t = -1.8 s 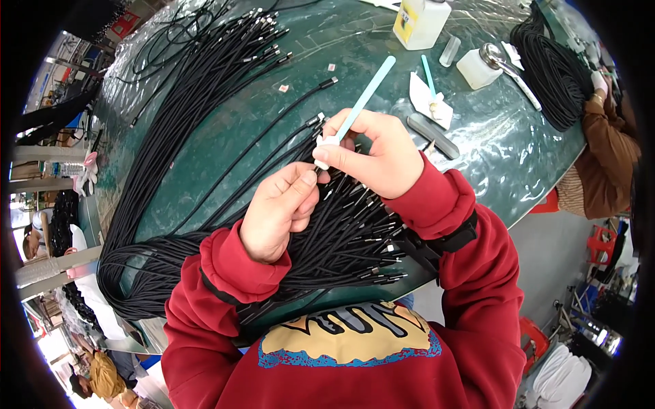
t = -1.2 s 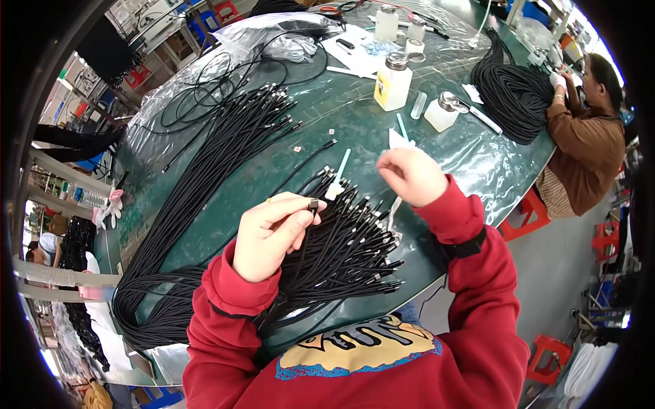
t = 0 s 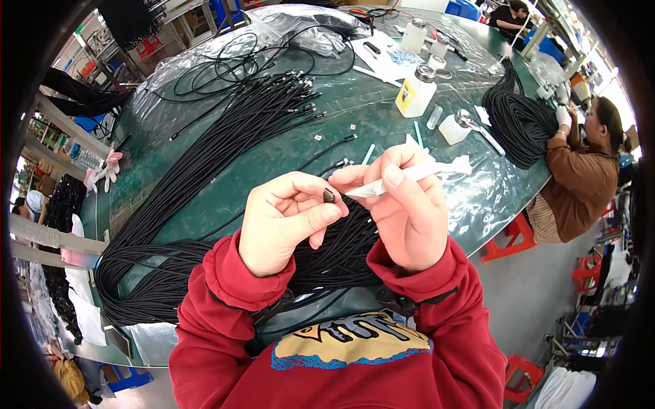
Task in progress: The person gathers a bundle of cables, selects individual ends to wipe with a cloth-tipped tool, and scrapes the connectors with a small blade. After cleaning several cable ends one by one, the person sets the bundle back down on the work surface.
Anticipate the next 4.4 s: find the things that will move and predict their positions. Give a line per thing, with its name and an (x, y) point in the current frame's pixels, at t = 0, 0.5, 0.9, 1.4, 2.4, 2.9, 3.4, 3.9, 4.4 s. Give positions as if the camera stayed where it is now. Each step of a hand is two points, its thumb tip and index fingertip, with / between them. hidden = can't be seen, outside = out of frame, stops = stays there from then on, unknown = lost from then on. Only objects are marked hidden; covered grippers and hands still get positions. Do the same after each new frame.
small blade with white wrapped handle: (407, 175) (391, 191) (393, 200) (392, 200) (394, 187) (397, 190) (399, 191) (405, 201) (408, 222)
left hand: (333, 208)/(331, 194) (328, 206)/(326, 190) (327, 209)/(323, 188) (328, 209)/(323, 190) (315, 189)/(338, 192) (316, 190)/(339, 194) (315, 195)/(341, 196) (319, 192)/(340, 189) (322, 201)/(345, 192)
right hand: (392, 170)/(388, 171) (392, 186)/(379, 178) (383, 188)/(366, 185) (376, 191)/(361, 190) (388, 171)/(371, 170) (384, 175)/(365, 176) (383, 176)/(364, 176) (378, 197)/(370, 186) (371, 216)/(369, 206)

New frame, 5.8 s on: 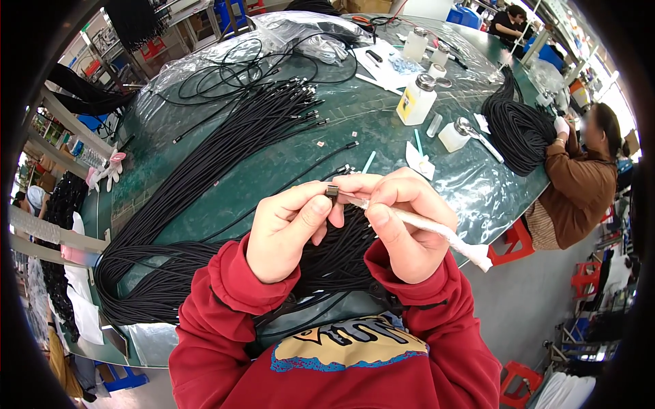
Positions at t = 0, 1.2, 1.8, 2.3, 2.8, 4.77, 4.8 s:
teal stick with cloth tip: (368, 163) (368, 163) (368, 163) (368, 163) (368, 163) (372, 149) (373, 154)
small blade with white wrapped handle: (418, 222) (405, 235) (406, 237) (410, 235) (416, 230) hidden hidden
left hand: (322, 196)/(344, 197) (328, 213)/(324, 200) (328, 215)/(324, 208) (331, 216)/(328, 202) (332, 217)/(328, 201) (340, 203)/(344, 198) (340, 204)/(343, 198)
right hand: (375, 211)/(373, 203) (360, 225)/(365, 218) (361, 223)/(365, 219) (363, 222)/(364, 216) (367, 217)/(368, 212) (355, 172)/(355, 171) (353, 177)/(354, 174)

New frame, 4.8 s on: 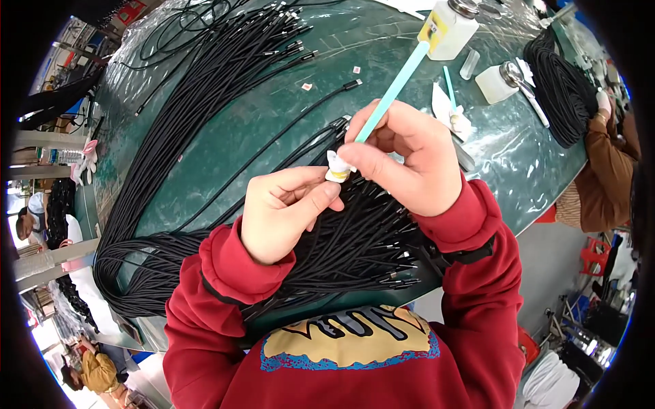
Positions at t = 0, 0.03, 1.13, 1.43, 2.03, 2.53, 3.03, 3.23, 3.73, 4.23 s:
teal stick with cloth tip: (381, 108) (382, 118) (400, 101) (396, 103) (379, 112) (390, 116) (388, 117) (406, 99) (401, 101) (411, 82)
black cable with metal connector: hidden hidden (329, 175) (336, 179) (333, 177) (334, 186) (328, 208) (337, 178) (334, 179) (348, 182)
left hand: (331, 186)/(338, 174) (330, 187)/(338, 175) (331, 179)/(342, 168) (330, 175)/(352, 179) (327, 173)/(347, 179) (326, 175)/(349, 186) (334, 182)/(347, 181) (331, 173)/(348, 180) (325, 173)/(345, 184) (343, 183)/(360, 182)
right hand: (351, 148)/(352, 144) (347, 157)/(350, 150) (367, 130)/(366, 124) (366, 130)/(362, 125) (359, 144)/(361, 141) (367, 138)/(363, 137) (362, 135)/(361, 135) (375, 124)/(373, 126) (366, 134)/(364, 135) (387, 103)/(384, 103)

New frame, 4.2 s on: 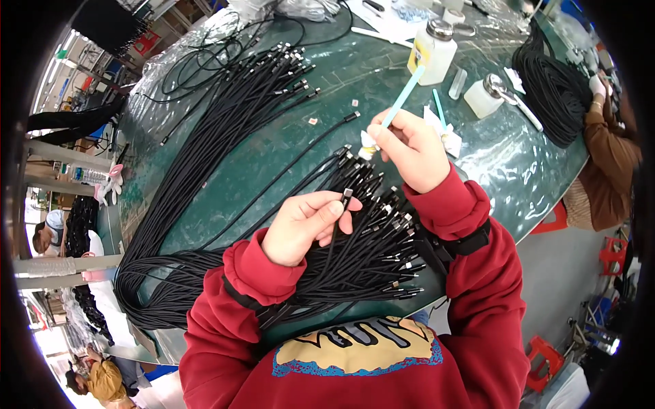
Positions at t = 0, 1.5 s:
teal stick with cloth tip: (392, 112) (365, 154)
black cable with metal connector: (344, 203) (178, 115)
left hand: (339, 204)/(355, 204) (172, 128)/(178, 142)
right hand: (372, 133)/(371, 134) (391, 123)/(402, 123)

